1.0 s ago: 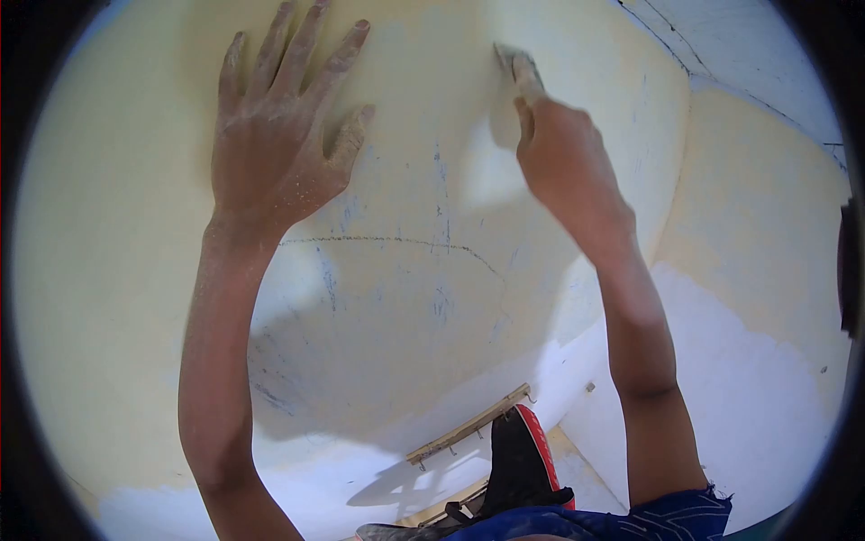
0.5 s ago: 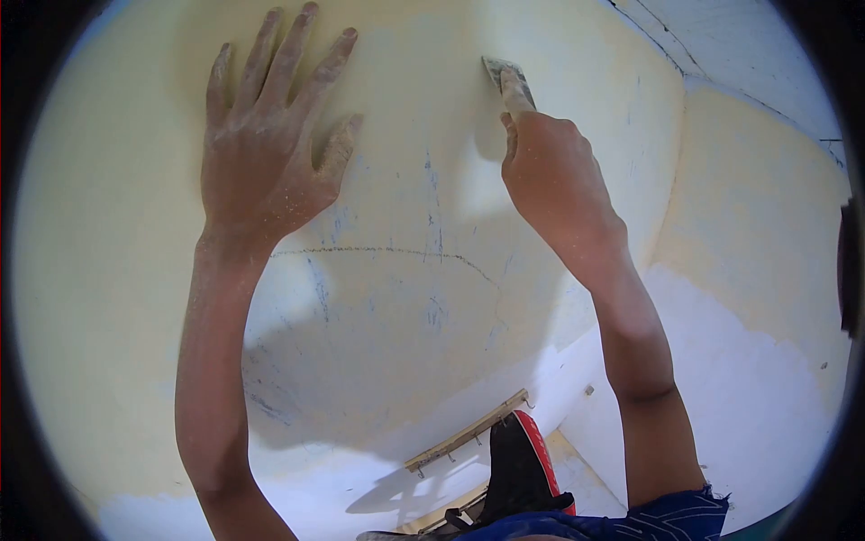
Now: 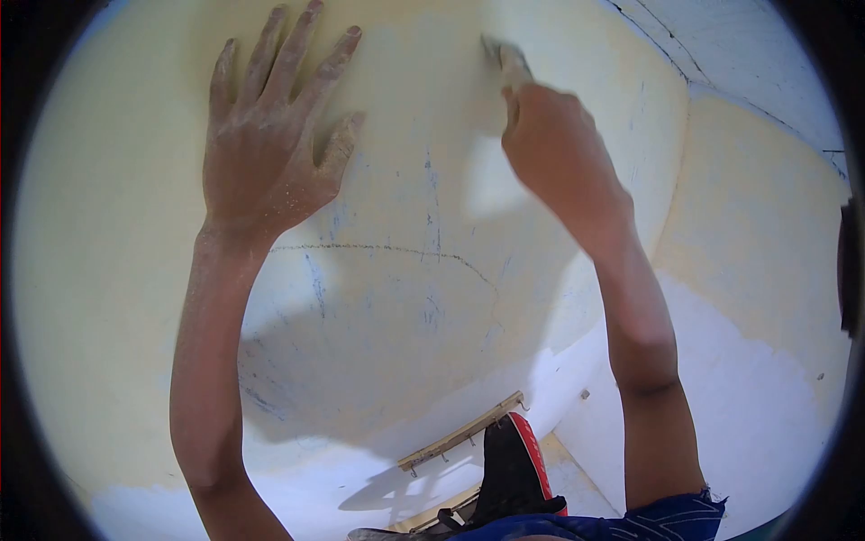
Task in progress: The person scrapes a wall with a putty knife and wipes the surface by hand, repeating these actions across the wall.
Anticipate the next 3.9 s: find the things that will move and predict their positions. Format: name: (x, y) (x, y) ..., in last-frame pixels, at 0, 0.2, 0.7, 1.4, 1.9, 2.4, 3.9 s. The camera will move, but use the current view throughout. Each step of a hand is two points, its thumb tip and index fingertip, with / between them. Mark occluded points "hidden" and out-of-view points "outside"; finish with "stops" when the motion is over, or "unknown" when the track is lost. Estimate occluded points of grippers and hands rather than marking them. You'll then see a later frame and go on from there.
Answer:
metal putty knife: (510, 64) (512, 57) (498, 87) (494, 48) (486, 74) (483, 71) (477, 10)
right hand: (530, 118)/(518, 100) (529, 121)/(517, 105) (501, 123)/(506, 121) (494, 90)/(505, 115) (506, 133)/(501, 131) (486, 114)/(495, 122) (504, 75)/(497, 65)

